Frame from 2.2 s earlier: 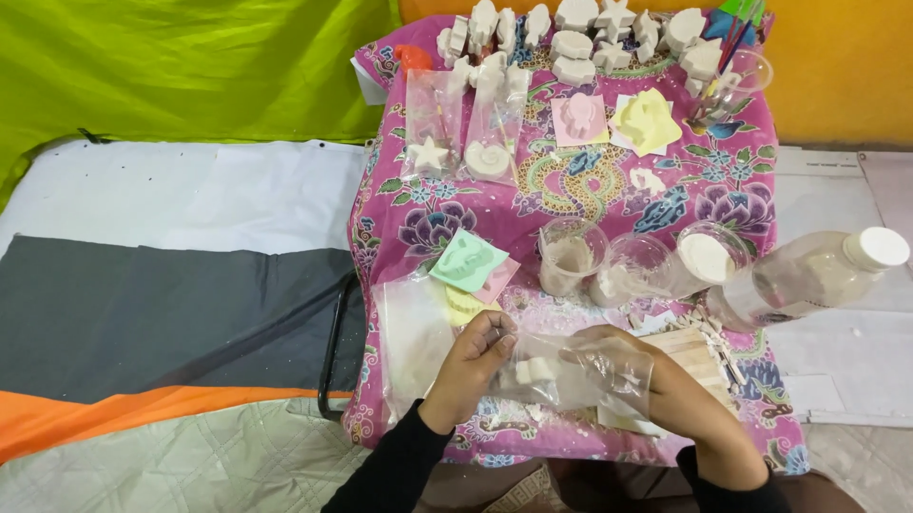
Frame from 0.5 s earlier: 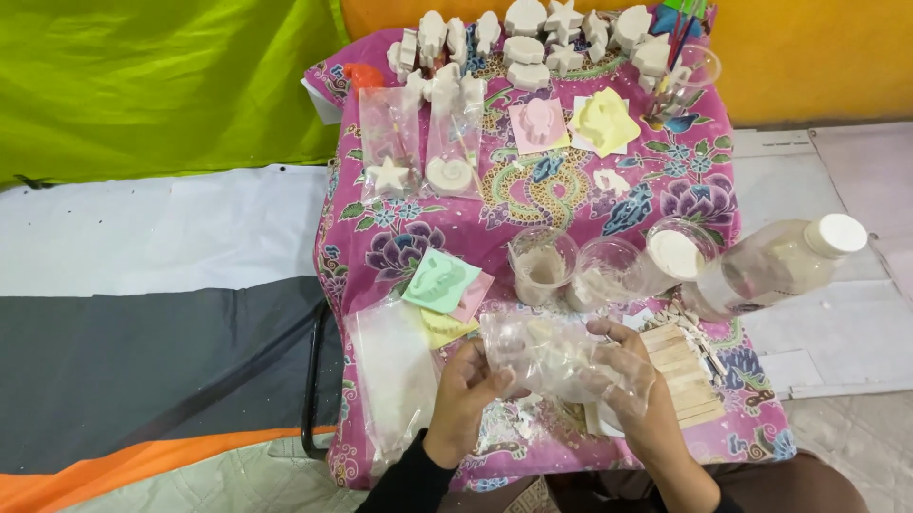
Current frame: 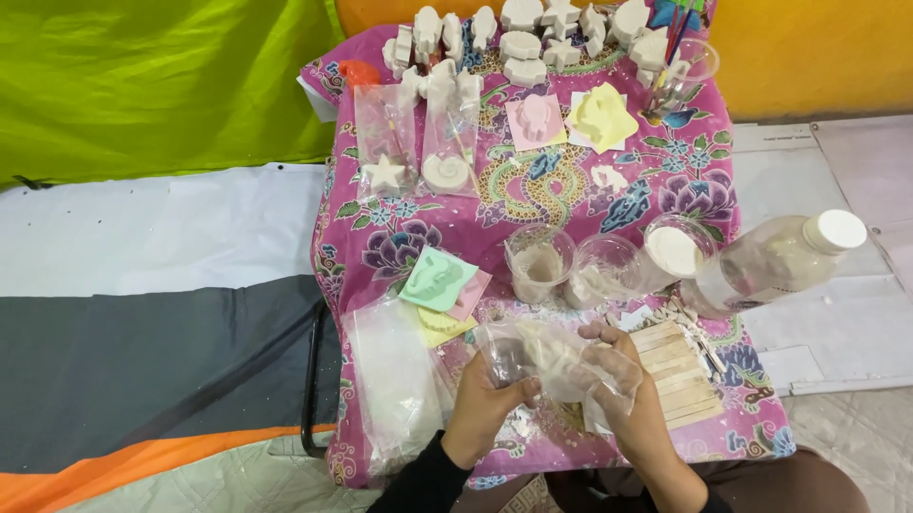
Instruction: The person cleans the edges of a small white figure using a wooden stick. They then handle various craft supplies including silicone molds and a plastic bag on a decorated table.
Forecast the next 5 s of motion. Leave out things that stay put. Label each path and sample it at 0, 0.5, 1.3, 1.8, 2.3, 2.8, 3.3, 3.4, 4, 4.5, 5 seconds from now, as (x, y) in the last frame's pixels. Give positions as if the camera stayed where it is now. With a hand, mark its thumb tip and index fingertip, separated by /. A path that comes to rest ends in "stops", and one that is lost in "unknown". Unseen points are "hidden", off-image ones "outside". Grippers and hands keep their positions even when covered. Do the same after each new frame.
clear plastic bag: (559, 363) (541, 372) (545, 376) (549, 384) (552, 386) (570, 369) (558, 368) (555, 367) (556, 389) (576, 383) (586, 368)
white plaster figure: (542, 349) (527, 361) (522, 370) (513, 378) (523, 371) (547, 349) (532, 349) (525, 346) (537, 361) (516, 352) (514, 361)
left hand: (542, 380)/(528, 354) (531, 371)/(528, 364) (521, 373)/(506, 375) (522, 386)/(526, 362) (541, 398)/(538, 358) (541, 382)/(535, 354) (552, 383)/(543, 387) (546, 376)/(538, 375) (554, 395)/(541, 352) (521, 364)/(524, 361) (517, 365)/(517, 343)
right hand: (581, 374)/(579, 353) (559, 389)/(556, 364) (570, 393)/(554, 381) (574, 404)/(560, 397) (548, 415)/(549, 392) (574, 386)/(575, 368) (573, 390)/(566, 354) (572, 397)/(572, 375) (573, 429)/(564, 403) (647, 415)/(614, 392) (651, 362)/(653, 338)

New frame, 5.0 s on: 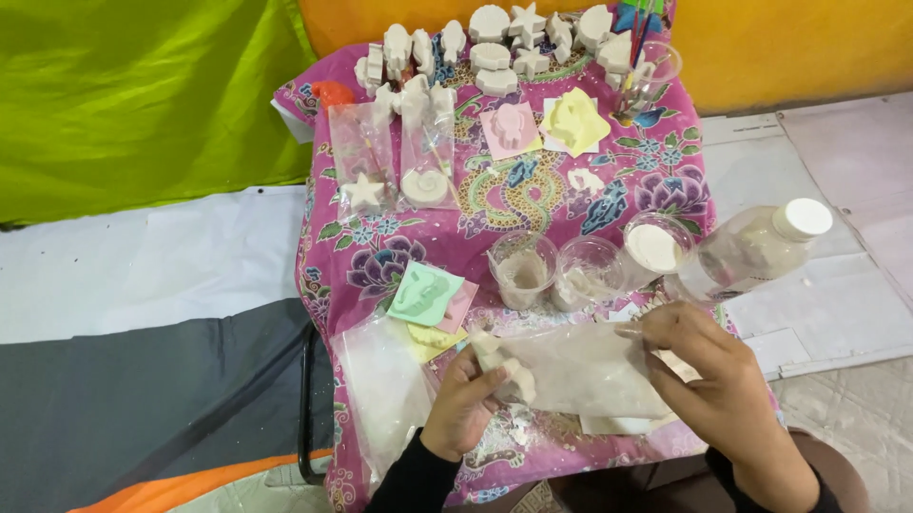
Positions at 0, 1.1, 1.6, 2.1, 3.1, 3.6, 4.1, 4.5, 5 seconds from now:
clear plastic bag: (573, 369) hidden hidden (519, 279) (543, 291) (527, 289) (512, 273) (521, 288) (518, 284)
white plaster figure: (504, 368) hidden hidden (489, 301) (507, 309) (501, 309) stops
red paintbrush: hidden (634, 27) (639, 14) outside (545, 271) (511, 277) (523, 273) (531, 289) (528, 286)
right hand: (635, 359)/(634, 335) outside outside outside (597, 283)/(593, 268) (554, 288)/(555, 284) (665, 19)/(667, 30) (653, 67)/(665, 71) (635, 73)/(650, 80)

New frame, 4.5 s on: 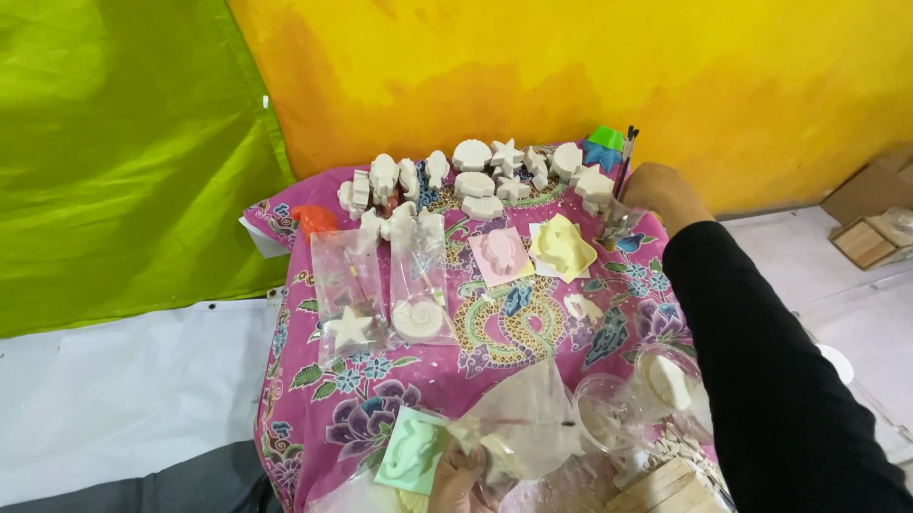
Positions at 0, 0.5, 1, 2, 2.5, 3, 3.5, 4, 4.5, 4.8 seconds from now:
clear plastic bag: (516, 423) (516, 424) (520, 423) (519, 417) (524, 416) (542, 433) (546, 445) (534, 425) (540, 438) (508, 447)
white plaster figure: (495, 452) (495, 451) (495, 451) (499, 444) (501, 444) (513, 456) (504, 466) (499, 454) (524, 477) (531, 483)
red paintbrush: (525, 422) (524, 422) (528, 421) (528, 413) (533, 408) (539, 421) (546, 447) (541, 427) (541, 447) (521, 459)
small strip of paint pots: hidden hidden hidden (620, 203) (650, 305) (557, 435) hidden hidden hidden hidden
left hand: (484, 445)/(477, 431) (482, 446)/(475, 431) (483, 443)/(479, 420) (483, 444)/(470, 449) (486, 444)/(480, 432) (496, 450)/(493, 443) (485, 463)/(483, 471) (478, 458)/(479, 470) (477, 495)/(502, 434) (523, 494)/(525, 468)
right hand: (624, 202)/(634, 204) (609, 207)/(622, 212) (609, 212)/(627, 213) (627, 184)/(649, 194) (685, 305)/(674, 297) (577, 444)/(624, 463) outside/(593, 482) (637, 473)/(638, 372) (568, 384)/(557, 399) (503, 405)/(516, 435)

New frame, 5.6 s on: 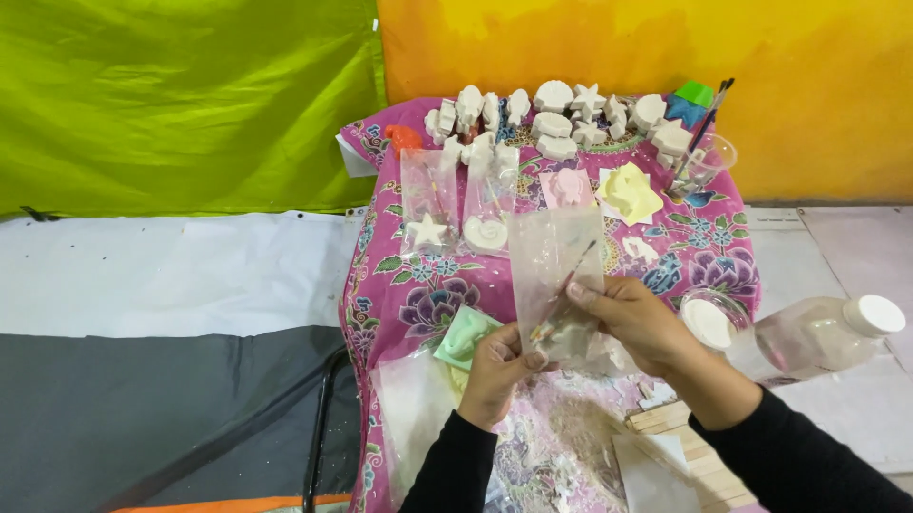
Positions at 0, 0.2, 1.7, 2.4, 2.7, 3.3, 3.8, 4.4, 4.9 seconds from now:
clear plastic bag: (559, 288) (537, 166) (432, 189) stops
white plaster figure: (562, 339) (537, 235) (433, 227) stops
red paintbrush: (565, 282) (544, 156) (427, 182) (424, 194) stops
small strip of paint pots: (544, 332) (519, 230) hidden hidden hidden hidden hidden hidden hidden
clear plastic mixing cup: (611, 351) (611, 351) (611, 351) (575, 334) (582, 345) (582, 348) (575, 346) (567, 333) (582, 331)
wooden stirring stick: hidden hidden hidden (551, 316) (560, 335) (578, 372) (584, 374) (574, 355) (588, 352)
left hand: (547, 356)/(550, 330) (552, 347)/(553, 326) (549, 345)/(543, 340) (606, 396)/(559, 317) (599, 386)/(564, 329) (591, 393)/(534, 318) (590, 391)/(531, 320) (581, 370)/(551, 319) (591, 379)/(548, 316)
right hand: (574, 288)/(558, 302) (546, 170)/(529, 195) (451, 183)/(458, 183) (582, 333)/(557, 326) (575, 372)/(557, 353) (580, 367)/(585, 370) (597, 379)/(605, 382) (603, 361)/(603, 337) (674, 337)/(674, 323)

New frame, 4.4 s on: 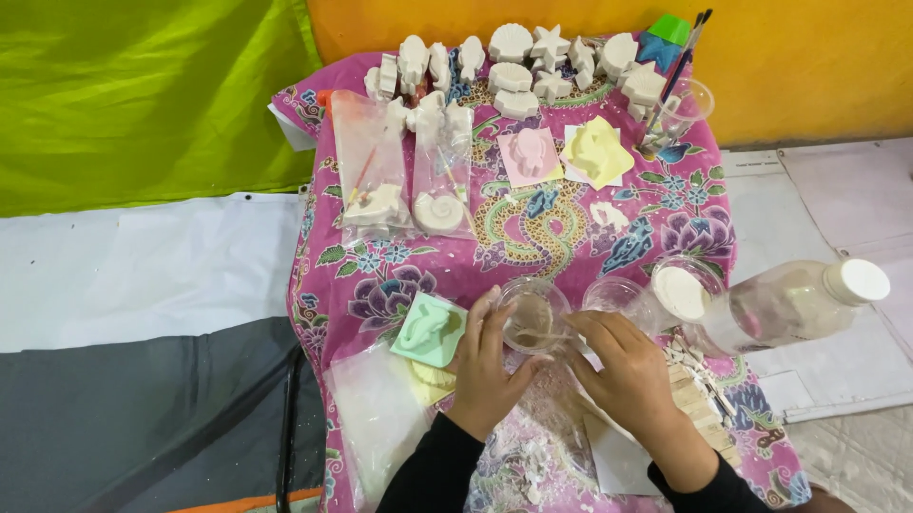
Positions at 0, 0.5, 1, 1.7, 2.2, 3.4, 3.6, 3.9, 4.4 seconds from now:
clear plastic mixing cup: (529, 318) (544, 315) (543, 306) stops
pink silicone mold with plaster cast: (531, 157) (531, 157) (531, 157) (524, 154) (522, 156) (548, 359) (549, 377) (552, 371) (545, 360)
white paper square: hidden hidden hidden hidden hidden (547, 359) (549, 379) (552, 371) (546, 361)
left hand: (548, 354)/(514, 300) (558, 363)/(510, 297) (539, 354)/(481, 296) (527, 349)/(477, 296) (522, 348)/(474, 295) (518, 366)/(521, 326) (529, 370)/(519, 365) (514, 377)/(524, 352) (506, 369)/(516, 339)
right hand: (570, 342)/(570, 318) (644, 313)/(645, 298) (511, 173)/(522, 134) (528, 162)/(525, 141) (518, 154)/(526, 133) (572, 366)/(556, 333) (563, 372)/(565, 328) (575, 352)/(583, 326) (577, 356)/(602, 337)

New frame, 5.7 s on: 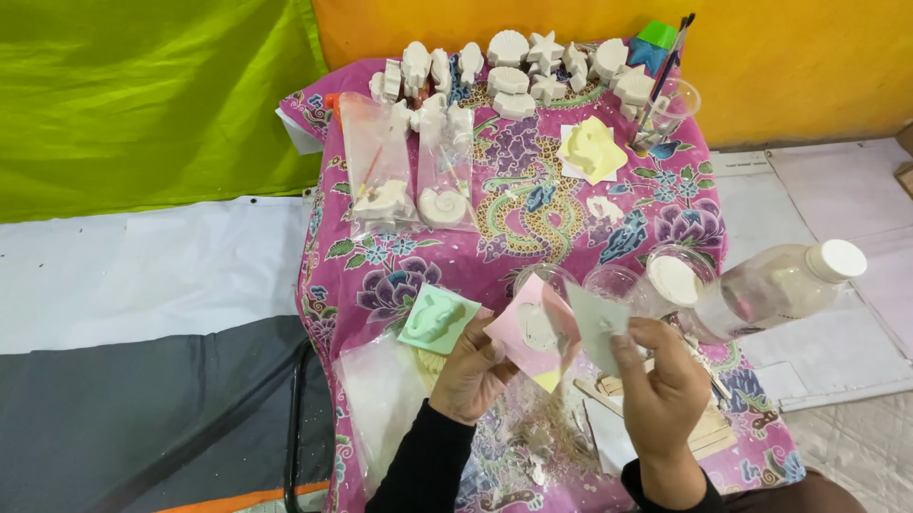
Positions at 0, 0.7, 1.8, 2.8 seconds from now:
pink silicone mold with plaster cast: (535, 331) (548, 348) (568, 409) (569, 420)
white paper square: (599, 326) (642, 387) stops
left hand: (499, 345)/(506, 320) (501, 344)/(504, 328) (543, 411)/(534, 421) (541, 418)/(547, 401)
right hand: (621, 337)/(623, 347) (664, 384)/(663, 381) (614, 414)/(607, 422) (605, 423)/(596, 421)

